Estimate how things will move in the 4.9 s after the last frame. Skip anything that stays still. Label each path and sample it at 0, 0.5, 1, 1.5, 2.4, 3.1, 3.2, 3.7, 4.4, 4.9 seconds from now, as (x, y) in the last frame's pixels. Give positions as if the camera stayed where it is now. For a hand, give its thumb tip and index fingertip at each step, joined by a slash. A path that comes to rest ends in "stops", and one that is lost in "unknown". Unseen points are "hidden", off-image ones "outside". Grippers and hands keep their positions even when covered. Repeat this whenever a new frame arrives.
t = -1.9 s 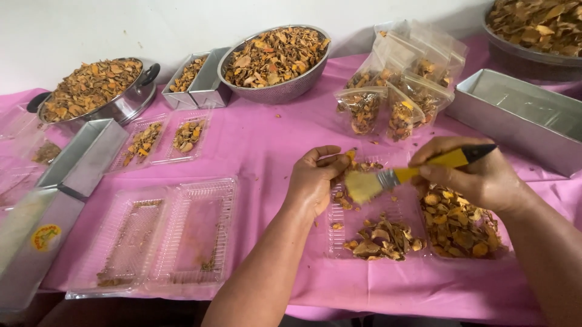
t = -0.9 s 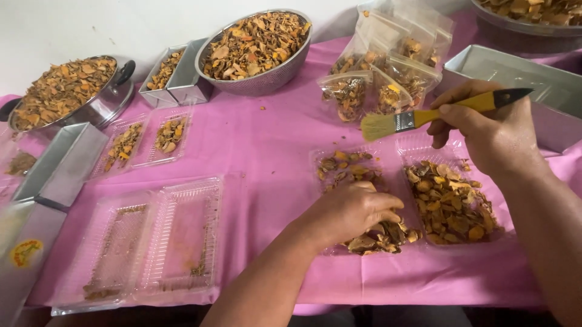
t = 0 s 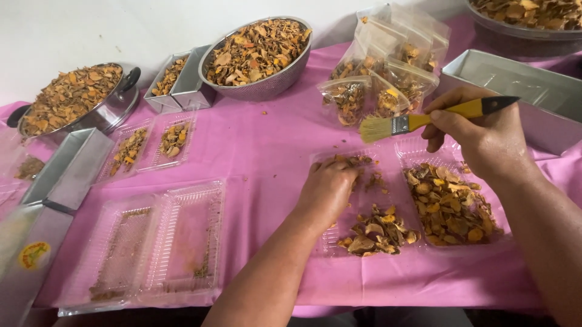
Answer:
yellow-handled paintbrush: (429, 119) (415, 135) (409, 147) (418, 131) (440, 114) (435, 115) (438, 112) (410, 144) (438, 111) (437, 112)
left hand: (345, 189)/(352, 188) (341, 155)/(344, 147) (341, 152)/(344, 147) (344, 155)/(347, 146) (390, 223)/(400, 217) (358, 182)/(371, 175) (359, 175)/(365, 164) (341, 156)/(342, 145) (383, 213)/(401, 214) (339, 205)/(343, 198)
right hand: (430, 115)/(427, 116) (419, 136)/(411, 137) (416, 145)/(407, 146) (429, 124)/(423, 128) (448, 108)/(446, 109) (442, 106)/(441, 111) (445, 105)/(442, 108) (415, 137)/(407, 140) (446, 105)/(447, 109) (443, 106)/(440, 109)

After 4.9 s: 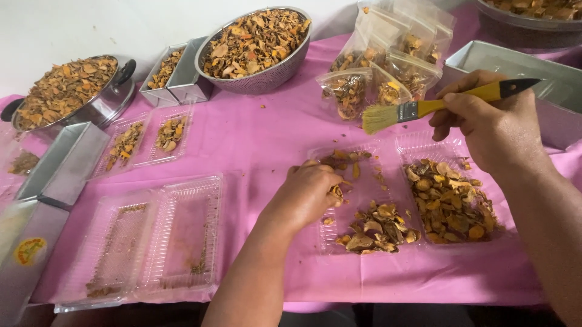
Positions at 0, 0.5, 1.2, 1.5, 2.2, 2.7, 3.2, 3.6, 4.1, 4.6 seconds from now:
yellow-handled paintbrush: (440, 105) (438, 106) (436, 108) (436, 107) (421, 124) (413, 119) (417, 129) (444, 108) (438, 110) (434, 114)
left hand: (338, 200)/(343, 193) (323, 194)/(338, 192) (324, 193)/(342, 192) (346, 183)/(353, 179) (343, 158)/(334, 141) (334, 150)/(323, 137) (334, 151)/(326, 135) (381, 189)/(385, 162) (354, 206)/(406, 199) (330, 192)/(346, 192)
right hand: (446, 99)/(443, 102) (444, 99)/(442, 104) (440, 101)/(439, 105) (442, 100)/(440, 105) (425, 123)/(420, 123) (418, 123)/(412, 119) (421, 135)/(411, 134) (448, 103)/(444, 108) (441, 103)/(439, 108) (434, 108)/(432, 112)

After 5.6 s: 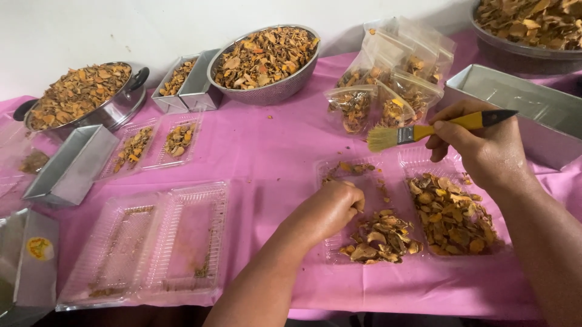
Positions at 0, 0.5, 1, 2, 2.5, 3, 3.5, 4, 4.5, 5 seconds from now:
yellow-handled paintbrush: (435, 130) (423, 143) (409, 166) (435, 128) (434, 129) (434, 129) (431, 130) (432, 129) (433, 129) (421, 153)
left hand: (350, 209)/(358, 216) (349, 177)/(352, 169) (342, 166)/(340, 156) (334, 209)/(353, 206) (329, 208)/(343, 212) (324, 194)/(336, 186) (320, 199)/(338, 191) (337, 211)/(341, 212) (342, 195)/(340, 207) (349, 170)/(352, 164)
right hand: (434, 124)/(432, 128) (427, 141)/(420, 145) (415, 161)/(409, 160) (435, 123)/(432, 127) (432, 125)/(430, 127) (433, 125)/(431, 126) (431, 125)/(430, 128) (432, 125)/(429, 127) (433, 126)/(431, 128) (423, 157)/(415, 154)

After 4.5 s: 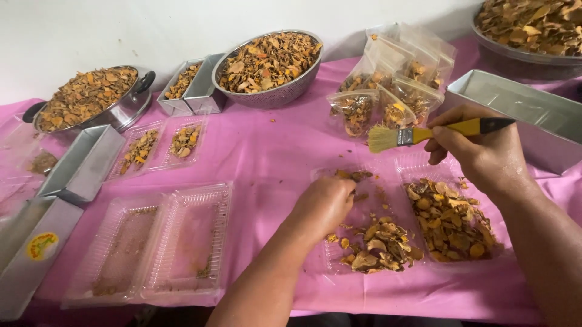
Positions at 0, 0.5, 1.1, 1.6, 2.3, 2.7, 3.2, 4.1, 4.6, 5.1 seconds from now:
yellow-handled paintbrush: (434, 134) (422, 157) (442, 124) (433, 132) (427, 150) (436, 131) (433, 133) (433, 131) (424, 155) (442, 136)
left hand: (344, 197)/(341, 210) (351, 173)/(353, 167) (369, 199)/(371, 191) (366, 216)/(392, 219) (350, 182)/(356, 174) (383, 218)/(386, 215) (332, 225)/(352, 218) (336, 229)/(332, 213) (356, 187)/(355, 177) (363, 192)/(366, 181)
right hand: (434, 130)/(431, 132) (424, 160)/(416, 158) (441, 123)/(439, 124) (434, 130)/(430, 130) (431, 150)/(423, 152) (436, 129)/(435, 128) (433, 132)/(429, 129) (433, 130)/(430, 129) (428, 152)/(422, 153) (447, 137)/(441, 138)

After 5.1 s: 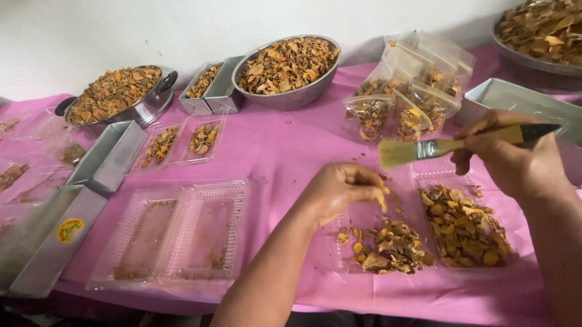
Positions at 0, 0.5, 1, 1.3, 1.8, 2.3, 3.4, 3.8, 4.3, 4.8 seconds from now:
yellow-handled paintbrush: (462, 144) (458, 140) (455, 141) (456, 140) (444, 172) (452, 147) (445, 149) (445, 149) (442, 148) (443, 157)
left hand: (379, 197)/(383, 186) (353, 190)/(377, 180) (352, 194)/(364, 192) (341, 193)/(358, 194) (360, 185)/(363, 175) (384, 229)/(390, 225) (380, 200)/(387, 199) (392, 200)/(394, 203) (384, 210)/(403, 214) (371, 176)/(375, 169)
right hand: (467, 145)/(461, 146) (458, 138)/(455, 137) (454, 138)/(451, 139) (456, 137)/(455, 136) (443, 170)/(437, 168) (452, 144)/(447, 144) (446, 147)/(439, 147) (445, 146)/(438, 146) (442, 146)/(437, 147) (449, 159)/(442, 155)

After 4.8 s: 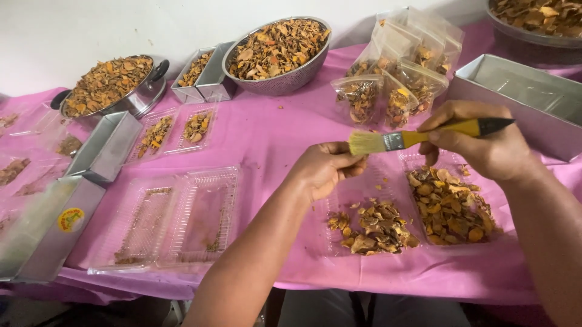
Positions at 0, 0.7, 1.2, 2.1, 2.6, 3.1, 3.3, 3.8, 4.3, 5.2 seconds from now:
yellow-handled paintbrush: (426, 136) (436, 132) (430, 133) (425, 135) (427, 132) (447, 117) (456, 112) (451, 115) (377, 177) (397, 166)
clear clamshell container with two piles of dried slices: (407, 197) (407, 197) (407, 197) (407, 197) (402, 215) (389, 233) (372, 232) (356, 212) (356, 190) (352, 187)
left hand: (359, 159)/(362, 152) (339, 201)/(359, 193) (320, 186)/(327, 185) (359, 194)/(381, 186) (309, 188)/(334, 169) (279, 226)/(305, 223) (275, 249)/(290, 235) (292, 300)/(288, 293) (284, 240)/(291, 238) (284, 219)/(280, 199)
right hand: (431, 138)/(425, 134) (437, 129)/(432, 127) (432, 133)/(425, 130) (424, 134)/(419, 133) (426, 131)/(421, 130) (448, 114)/(443, 112) (457, 111)/(454, 109) (450, 114)/(446, 111) (385, 192)/(371, 177) (399, 171)/(389, 161)

